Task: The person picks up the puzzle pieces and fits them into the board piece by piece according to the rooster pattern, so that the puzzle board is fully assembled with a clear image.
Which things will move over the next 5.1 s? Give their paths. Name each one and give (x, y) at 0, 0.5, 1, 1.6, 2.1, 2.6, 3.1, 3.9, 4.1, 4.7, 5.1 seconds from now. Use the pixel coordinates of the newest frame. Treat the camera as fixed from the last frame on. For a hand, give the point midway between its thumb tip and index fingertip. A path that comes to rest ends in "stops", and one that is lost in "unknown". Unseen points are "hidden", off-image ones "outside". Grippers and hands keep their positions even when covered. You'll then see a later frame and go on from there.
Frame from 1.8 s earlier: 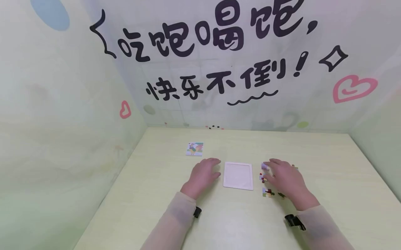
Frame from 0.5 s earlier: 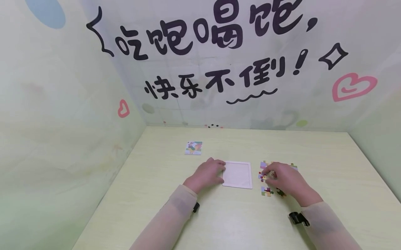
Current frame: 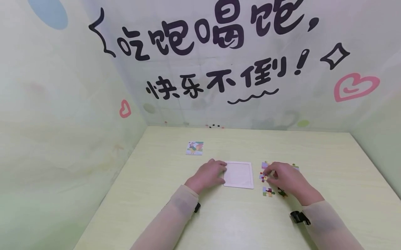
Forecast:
lavender, red and yellow puzzle piece: (264, 177) (263, 177) (263, 176) (259, 173) (254, 173) (249, 171) (246, 170) (238, 170) (236, 170) (232, 168) (231, 169)
right hand: (268, 180) (267, 180) (268, 179) (263, 176) (258, 175) (254, 174) (250, 173) (241, 173) (239, 172) (236, 170) (235, 171)

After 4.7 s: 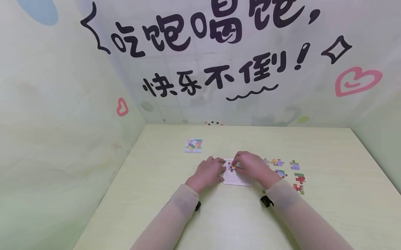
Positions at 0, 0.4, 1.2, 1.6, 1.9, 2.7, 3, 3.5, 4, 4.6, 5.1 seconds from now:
right hand: (236, 169) (235, 169) (233, 167) (232, 166) (232, 166) (236, 164) (238, 166) (243, 168) (246, 169) (254, 168) (262, 167)

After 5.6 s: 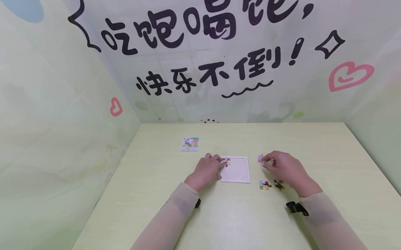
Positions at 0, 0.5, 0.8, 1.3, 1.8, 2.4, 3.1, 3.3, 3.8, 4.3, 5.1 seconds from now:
blue and green puzzle piece: (277, 169) (277, 169) (277, 169) (277, 169) (275, 169) (275, 168) (274, 167) (272, 167) (268, 166) (263, 165) (255, 165)
right hand: (264, 165) (271, 167) (275, 169) (279, 170) (279, 172) (278, 171) (278, 171) (275, 171) (271, 170) (266, 168) (259, 169)

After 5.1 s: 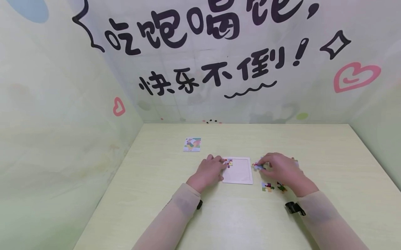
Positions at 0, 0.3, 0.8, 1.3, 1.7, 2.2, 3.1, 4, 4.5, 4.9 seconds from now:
blue and green puzzle piece: (258, 167) (255, 166) (251, 166) (248, 166) (246, 166) (243, 165) (238, 165) stops
right hand: (262, 170) (259, 169) (254, 169) (250, 169) (248, 169) (247, 168) (242, 167) stops

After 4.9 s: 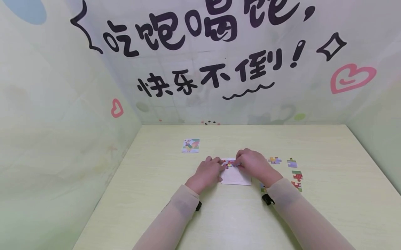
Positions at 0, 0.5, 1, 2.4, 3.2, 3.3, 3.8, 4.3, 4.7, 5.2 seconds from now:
right hand: (237, 167) (237, 167) (236, 167) (251, 166) (260, 167) (261, 167) (266, 169) (271, 170) (276, 172) (281, 172)

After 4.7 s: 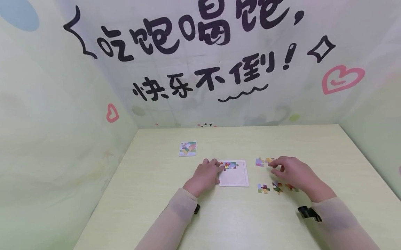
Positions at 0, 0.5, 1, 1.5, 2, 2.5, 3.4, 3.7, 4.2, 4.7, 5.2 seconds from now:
red and green puzzle piece: hidden hidden (293, 173) (293, 173) (294, 175) (294, 175) (291, 173) (287, 173) (282, 172) (273, 171) (266, 171)
right hand: (272, 172) (277, 172) (285, 175) (292, 176) (298, 176) (297, 177) (294, 177) (290, 177) (284, 176) (277, 175) (269, 175)

